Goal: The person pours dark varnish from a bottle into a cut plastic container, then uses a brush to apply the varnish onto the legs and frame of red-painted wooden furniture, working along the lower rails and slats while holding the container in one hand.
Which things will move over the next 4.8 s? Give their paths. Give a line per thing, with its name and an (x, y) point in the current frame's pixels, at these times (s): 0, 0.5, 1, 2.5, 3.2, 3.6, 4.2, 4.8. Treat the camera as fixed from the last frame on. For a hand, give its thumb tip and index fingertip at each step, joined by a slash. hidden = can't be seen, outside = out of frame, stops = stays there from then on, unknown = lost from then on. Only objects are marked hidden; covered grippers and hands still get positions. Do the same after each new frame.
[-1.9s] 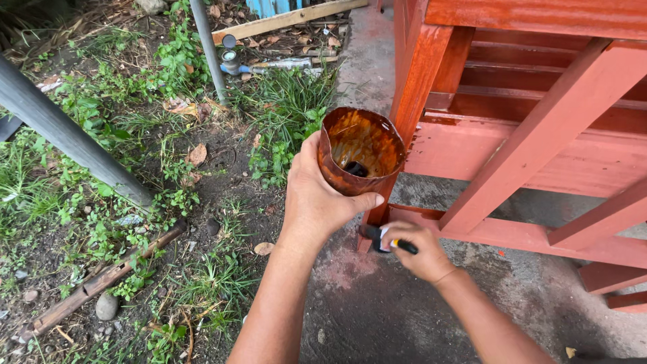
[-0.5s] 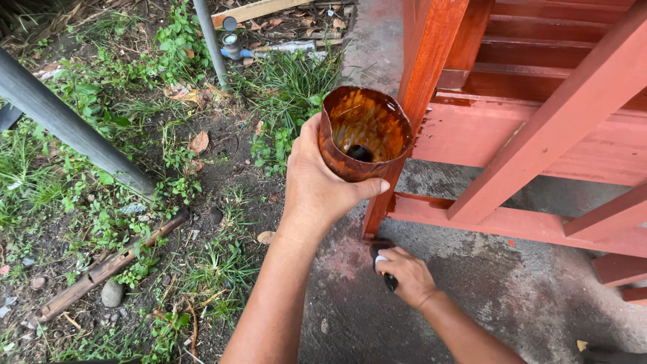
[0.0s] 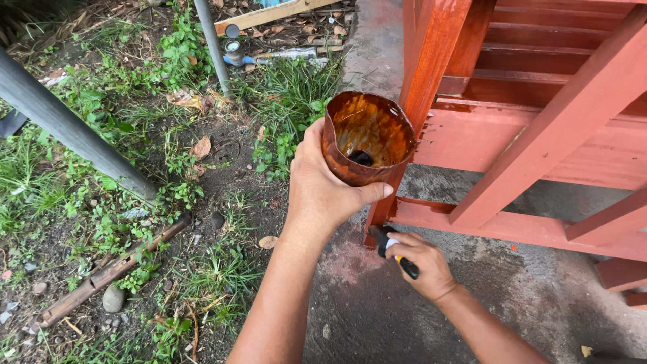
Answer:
cut plastic varnish container: (368, 139) (363, 140) (357, 135) (383, 189) (433, 214) (444, 196) (438, 161) (429, 163)
paintbrush with black and yellow handle: (391, 249) (378, 261) (386, 226) (478, 171) (508, 238) (607, 213) (642, 169) (477, 245)
left hand: (387, 192)/(328, 118) (381, 193)/(323, 119) (379, 184)/(314, 114) (377, 239)/(364, 153) (444, 268)/(435, 187) (450, 247)/(425, 172) (452, 213)/(419, 136) (446, 214)/(409, 139)
right hand: (395, 258)/(386, 252) (380, 268)/(369, 262) (390, 232)/(385, 224) (465, 190)/(462, 180) (525, 273)/(509, 252) (582, 246)/(598, 235) (609, 196)/(627, 189) (478, 278)/(476, 269)

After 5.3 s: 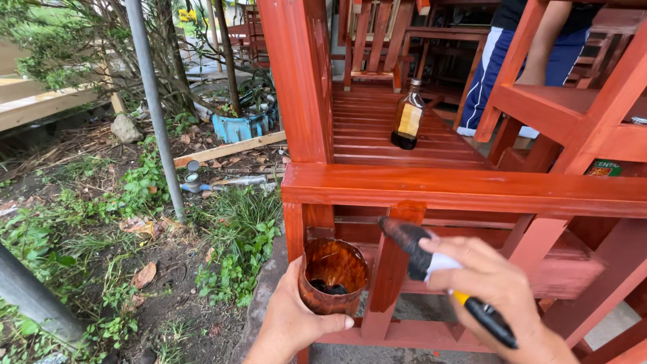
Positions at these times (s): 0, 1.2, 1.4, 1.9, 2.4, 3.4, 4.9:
cut plastic varnish container: (334, 276) (326, 279) (326, 284) (329, 288) (320, 287) (335, 288) (332, 291)
paintbrush with black and yellow handle: (443, 271) outside outside (403, 332) (394, 344) (484, 275) (455, 296)
left hand: (349, 322)/(321, 252) (345, 329)/(307, 260) (345, 334)/(305, 263) (349, 340)/(308, 266) (340, 339)/(303, 269) (354, 336)/(321, 267) (353, 340)/(315, 269)
right hand: (450, 288)/(436, 281) outside outside (416, 342)/(407, 340) (407, 356)/(403, 355) (478, 286)/(482, 284) (442, 305)/(459, 304)

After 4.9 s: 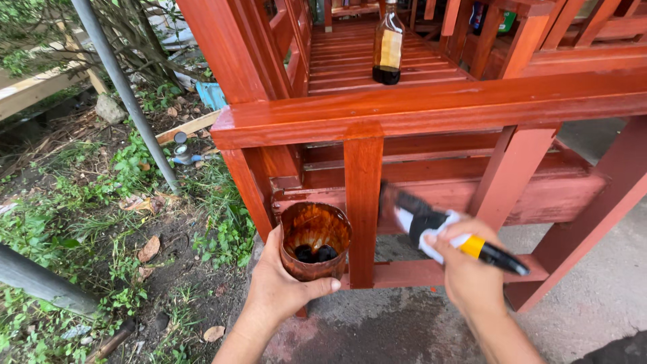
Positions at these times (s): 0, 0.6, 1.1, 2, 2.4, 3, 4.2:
paintbrush with black and yellow handle: (445, 233) (425, 284) (407, 274) (446, 263) (410, 277) (422, 283) (438, 276)
right hand: (432, 243)/(448, 240) (413, 286)/(424, 283) (398, 267)/(408, 265) (440, 260)/(442, 256) (396, 271)/(407, 270) (421, 297)/(417, 288) (431, 276)/(434, 274)

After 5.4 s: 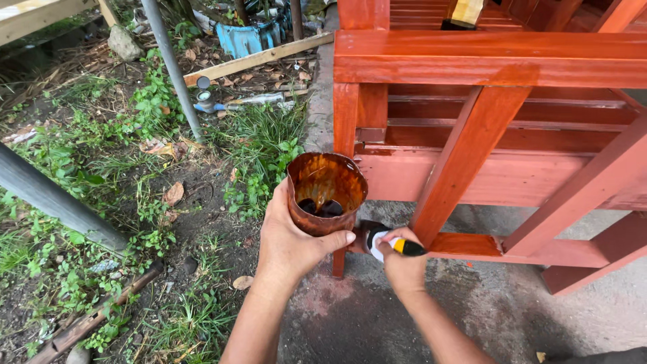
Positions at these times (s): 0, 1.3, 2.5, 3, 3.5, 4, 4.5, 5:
cut plastic varnish container: (327, 193) (323, 192) (327, 211) (331, 209) (337, 217) (331, 217) (335, 216) (326, 213)
paintbrush with black and yellow handle: (385, 243) (392, 245) (371, 273) (371, 275) (376, 269) (375, 274) stops
left hand: (351, 238)/(300, 175) (351, 237)/(301, 173) (357, 254)/(309, 194) (359, 250)/(308, 193) (364, 261)/(310, 198) (359, 262)/(308, 199) (363, 259)/(308, 196) (355, 257)/(299, 195)
right hand: (376, 237)/(383, 236) (388, 250)/(387, 244) (360, 253)/(374, 254) (359, 253)/(373, 253) (364, 250)/(375, 250) (363, 259)/(374, 257) (376, 253)/(387, 255) (364, 256)/(377, 253)

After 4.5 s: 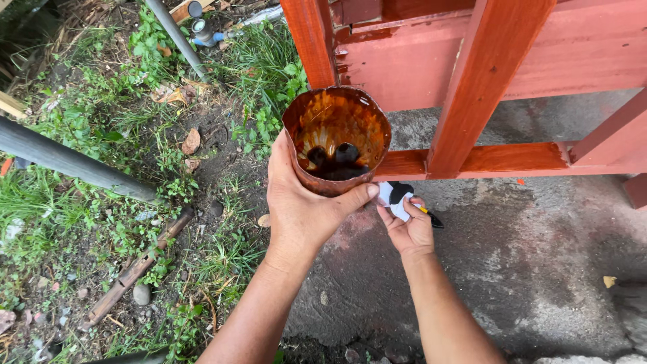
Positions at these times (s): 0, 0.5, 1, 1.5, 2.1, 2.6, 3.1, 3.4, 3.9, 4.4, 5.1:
cut plastic varnish container: (336, 141) (325, 138) (316, 138) (318, 141) (325, 135) (317, 138) (305, 134) (314, 130) (306, 114) (293, 108) (320, 120)
paintbrush with black and yellow handle: (402, 201) (401, 202) (396, 209) (391, 195) (400, 199) (395, 198) (389, 201) (397, 209) (408, 171) (410, 146) (434, 141)
left hand: (375, 189)/(300, 120) (365, 187)/(289, 120) (360, 186)/(283, 116) (360, 191)/(280, 120) (365, 185)/(285, 115) (358, 185)/(283, 120) (350, 183)/(270, 115) (357, 178)/(275, 112) (358, 158)/(281, 100) (350, 149)/(267, 93) (360, 167)/(291, 100)
right hand: (401, 179)/(414, 180) (388, 183)/(403, 179) (379, 193)/(392, 188) (370, 176)/(383, 172) (399, 178)/(412, 177) (398, 174)/(401, 169) (377, 178)/(392, 175) (391, 192)/(404, 189) (397, 154)/(415, 155) (413, 138)/(425, 142) (416, 144)/(435, 134)

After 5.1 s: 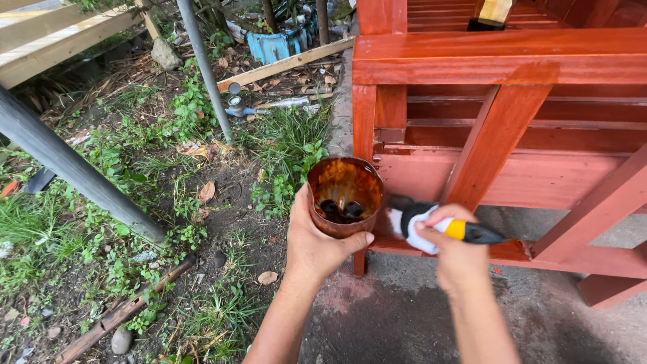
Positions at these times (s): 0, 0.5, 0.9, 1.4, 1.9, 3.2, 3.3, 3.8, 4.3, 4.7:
cut plastic varnish container: (345, 197) (382, 229) (385, 236) (383, 233) (348, 217) (336, 202) (338, 202) (340, 202) stops
paintbrush with black and yellow handle: (430, 225) (431, 219) (411, 238) (497, 229) (447, 220) (396, 239) (410, 243) (407, 237) (439, 235) (420, 246)
left hand: (373, 238)/(324, 178) (385, 271)/(360, 198) (398, 283)/(363, 211) (389, 276)/(364, 209) (362, 260)/(331, 199) (357, 242)/(318, 184) (358, 242)/(320, 184) (361, 241)/(322, 183) (363, 243)/(323, 182) (367, 242)/(329, 183)
right hand: (415, 226)/(431, 221) (438, 236)/(428, 234) (411, 249)/(407, 244) (498, 235)/(517, 231) (438, 225)/(443, 226) (387, 249)/(389, 250) (398, 252)/(403, 251) (399, 247)/(402, 247) (427, 242)/(431, 243) (406, 248)/(407, 250)

